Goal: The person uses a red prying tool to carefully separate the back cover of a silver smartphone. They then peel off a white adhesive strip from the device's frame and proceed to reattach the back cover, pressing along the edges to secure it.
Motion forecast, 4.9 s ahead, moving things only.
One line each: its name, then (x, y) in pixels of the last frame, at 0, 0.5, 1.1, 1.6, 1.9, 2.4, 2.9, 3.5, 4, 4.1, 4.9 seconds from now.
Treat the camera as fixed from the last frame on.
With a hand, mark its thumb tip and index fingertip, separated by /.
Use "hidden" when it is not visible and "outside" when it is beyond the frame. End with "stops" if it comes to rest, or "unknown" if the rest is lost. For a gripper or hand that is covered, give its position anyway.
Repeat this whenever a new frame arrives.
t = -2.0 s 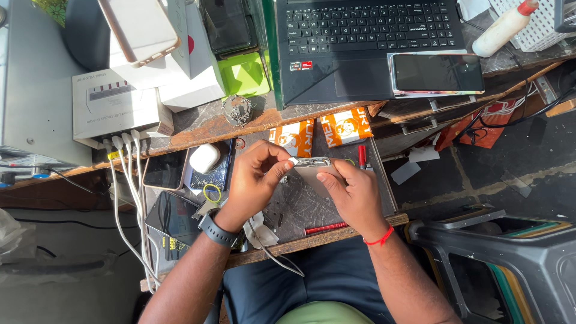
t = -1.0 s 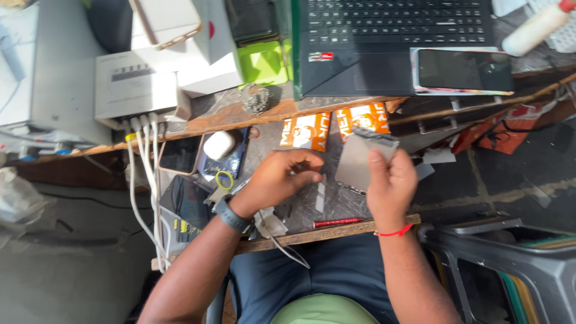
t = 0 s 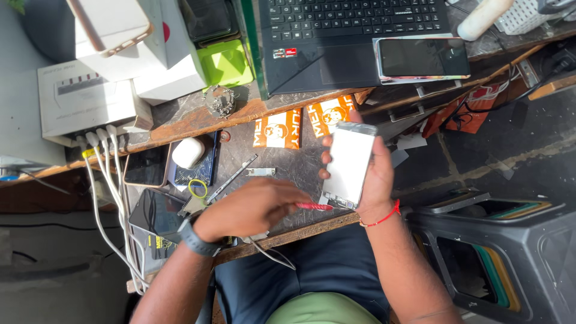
silver smartphone: (348, 167) (329, 182) (328, 184) (323, 186) (322, 188) (322, 188) (322, 188) (339, 175) (369, 157) (370, 156) (324, 177)
red prying tool: (311, 206) (294, 169) (294, 165) (290, 166) (283, 171) (292, 169) (294, 169) (298, 174) (289, 191) (287, 195) (272, 221)
plain white phone end strip: (313, 204) (313, 204) (313, 204) (313, 204) (313, 204) (313, 204) (313, 204) (313, 204) (337, 204) (336, 202) (284, 166)
left hand: (295, 210)/(310, 200) (292, 177)/(292, 167) (291, 174)/(292, 163) (286, 175)/(286, 167) (291, 179)/(288, 163) (290, 174)/(289, 168) (288, 179)/(293, 166) (299, 182)/(299, 171) (328, 219)/(340, 202) (324, 215)/(341, 204) (285, 168)/(276, 163)
right hand: (380, 135)/(351, 111) (342, 153)/(309, 141) (343, 152)/(310, 141) (329, 158)/(303, 139) (328, 160)/(300, 143) (329, 160)/(300, 143) (330, 161)/(303, 142) (344, 163)/(336, 119) (393, 144)/(392, 110) (397, 144)/(395, 112) (334, 151)/(310, 138)

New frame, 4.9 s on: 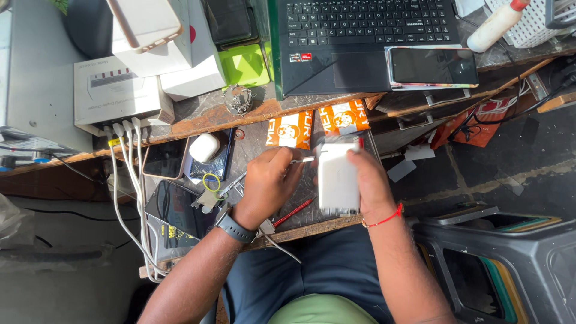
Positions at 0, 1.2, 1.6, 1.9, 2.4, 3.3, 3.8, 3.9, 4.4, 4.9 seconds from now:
silver smartphone: (338, 177) (324, 203) (321, 203) (324, 204) (326, 196) (332, 197) stops
plain white phone end strip: (305, 159) (313, 152) (310, 166) (318, 167) (321, 162) (334, 177) (331, 183) (333, 182) (333, 184) (334, 180)
left hand: (302, 166)/(294, 161) (315, 175)/(313, 166) (303, 171)/(307, 163) (311, 173)/(311, 164) (310, 171)/(311, 171) (320, 190)/(319, 185) (317, 201)/(321, 193) (320, 202)/(320, 190) (320, 198)/(330, 180) (323, 194)/(328, 178)
right hand: (350, 152)/(327, 140) (318, 181)/(311, 178) (322, 175)/(308, 175) (330, 166)/(316, 171) (341, 160)/(321, 163) (350, 179)/(338, 173) (348, 187)/(340, 182) (349, 185)/(339, 177) (353, 184)/(344, 177) (347, 183)/(341, 170)

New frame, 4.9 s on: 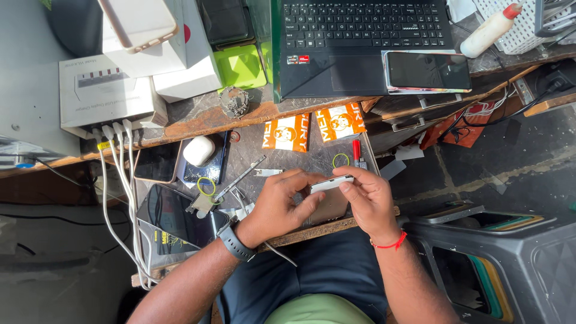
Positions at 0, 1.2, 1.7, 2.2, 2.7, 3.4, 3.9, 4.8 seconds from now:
silver smartphone: (329, 200) (325, 203) (326, 202) (327, 202) (326, 201) (331, 178) (331, 178) (326, 178)
plain white phone end strip: (331, 184) (331, 182) (325, 185) (329, 185) (325, 186) (350, 147) (357, 149) (349, 155)
left hand: (320, 197)/(324, 181) (319, 196)/(328, 180) (307, 194)/(325, 179) (315, 196)/(312, 192) (309, 198)/(312, 190) (315, 194)/(318, 175) (313, 192)/(318, 174) (309, 188)/(318, 169)
right hand: (343, 184)/(336, 171) (334, 186)/(334, 177) (336, 189)/(336, 178) (338, 191)/(338, 181) (338, 192)/(338, 182) (353, 168)/(357, 149) (365, 160)/(364, 138) (355, 157)/(357, 149)

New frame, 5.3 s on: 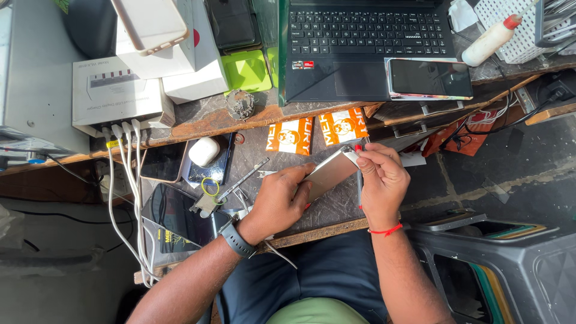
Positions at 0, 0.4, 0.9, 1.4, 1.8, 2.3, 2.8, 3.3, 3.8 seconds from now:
silver smartphone: (328, 175) (327, 171) (329, 175) (326, 177) (326, 178) (329, 182) (331, 190) (330, 191) (330, 185)
plain white phone end strip: (352, 156) (356, 156) (353, 159) (351, 162) (353, 162) (356, 171) (358, 183) (357, 185) (357, 176)
left hand: (308, 185)/(315, 167) (306, 182)/(312, 164) (307, 185)/(315, 166) (306, 184)/(315, 165) (306, 186)/(317, 166) (308, 191)/(320, 172) (308, 197)/(322, 177) (309, 200)/(322, 178) (307, 189)/(321, 173)
right hand: (357, 159)/(362, 152) (361, 155)/(364, 151) (355, 159)/(359, 155) (354, 161)/(356, 158) (356, 160)/(357, 159) (357, 171)/(362, 167) (360, 183)/(358, 170) (349, 182)/(365, 180) (361, 157)/(336, 167)

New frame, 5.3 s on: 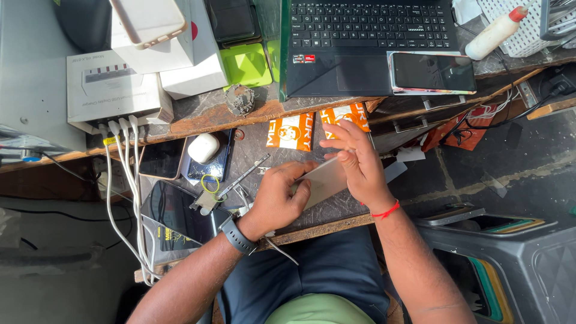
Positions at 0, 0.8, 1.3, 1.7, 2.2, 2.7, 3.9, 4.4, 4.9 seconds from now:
silver smartphone: (324, 181) (322, 181) (325, 190) (324, 186) (322, 189) (323, 198) (314, 185) stops
plain white phone end strip: hidden (357, 186) hidden hidden hidden hidden (324, 155) (326, 160) (319, 162)
left hand: (305, 184)/(318, 167) (303, 181)/(317, 166) (308, 188)/(321, 173) (304, 184)/(316, 169) (308, 186)/(320, 170) (318, 201)/(339, 159) (312, 174)/(311, 136) (311, 174)/(314, 141) (306, 173)/(300, 136)
right hand: (341, 152)/(341, 120) (357, 160)/(342, 128) (330, 162)/(327, 128) (345, 156)/(334, 132) (333, 162)/(326, 139) (336, 185)/(334, 118) (338, 162)/(334, 149) (333, 165)/(333, 148) (333, 171)/(336, 152)

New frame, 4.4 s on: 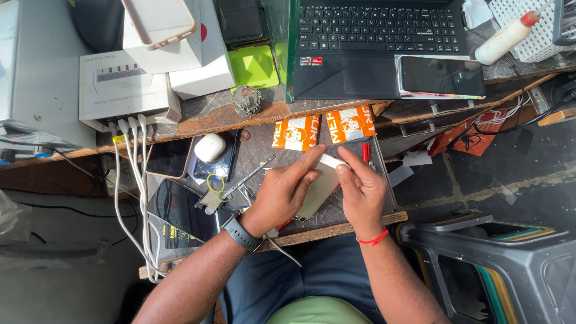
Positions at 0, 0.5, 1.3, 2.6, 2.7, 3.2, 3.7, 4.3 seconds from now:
silver smartphone: (319, 189) (316, 189) (328, 199) (329, 203) (329, 204) (327, 199) (333, 186) (303, 185)
plain white phone end strip: (332, 162) (326, 164) (330, 178) (339, 189) (338, 188) (330, 179) (342, 158) (331, 211)
left hand: (317, 176)/(321, 143) (312, 174)/(308, 138) (319, 182)/(324, 175) (317, 198)/(320, 194) (320, 195)/(320, 190) (317, 191)/(320, 172) (312, 203)/(317, 155) (284, 150)/(278, 136)
right hand: (339, 167)/(340, 151) (339, 173)/(342, 154) (342, 179)/(338, 172) (353, 191)/(351, 171) (351, 191)/(351, 167) (341, 196)/(344, 160) (347, 176)/(359, 144) (327, 190)/(315, 177)

